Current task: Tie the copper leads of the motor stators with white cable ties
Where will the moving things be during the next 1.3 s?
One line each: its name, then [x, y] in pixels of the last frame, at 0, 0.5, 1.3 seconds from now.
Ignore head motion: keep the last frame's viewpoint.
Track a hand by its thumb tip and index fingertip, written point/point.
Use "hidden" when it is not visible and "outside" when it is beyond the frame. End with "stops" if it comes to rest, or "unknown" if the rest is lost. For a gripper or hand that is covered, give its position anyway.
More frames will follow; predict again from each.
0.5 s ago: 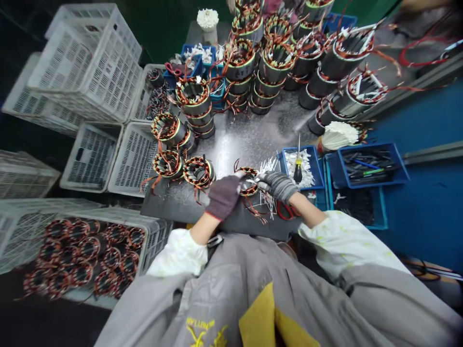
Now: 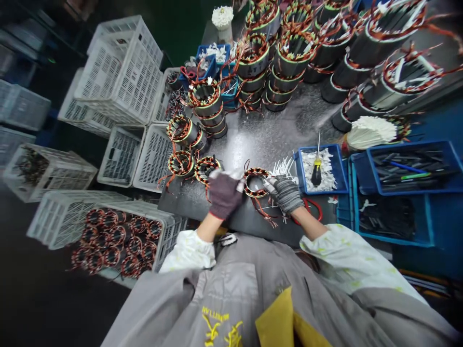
left hand: [242, 183]/[242, 174] [215, 177]/[211, 172] [268, 179]/[268, 180]
right hand: [266, 184]/[265, 184] [268, 175]/[268, 180] [288, 178]/[289, 184]

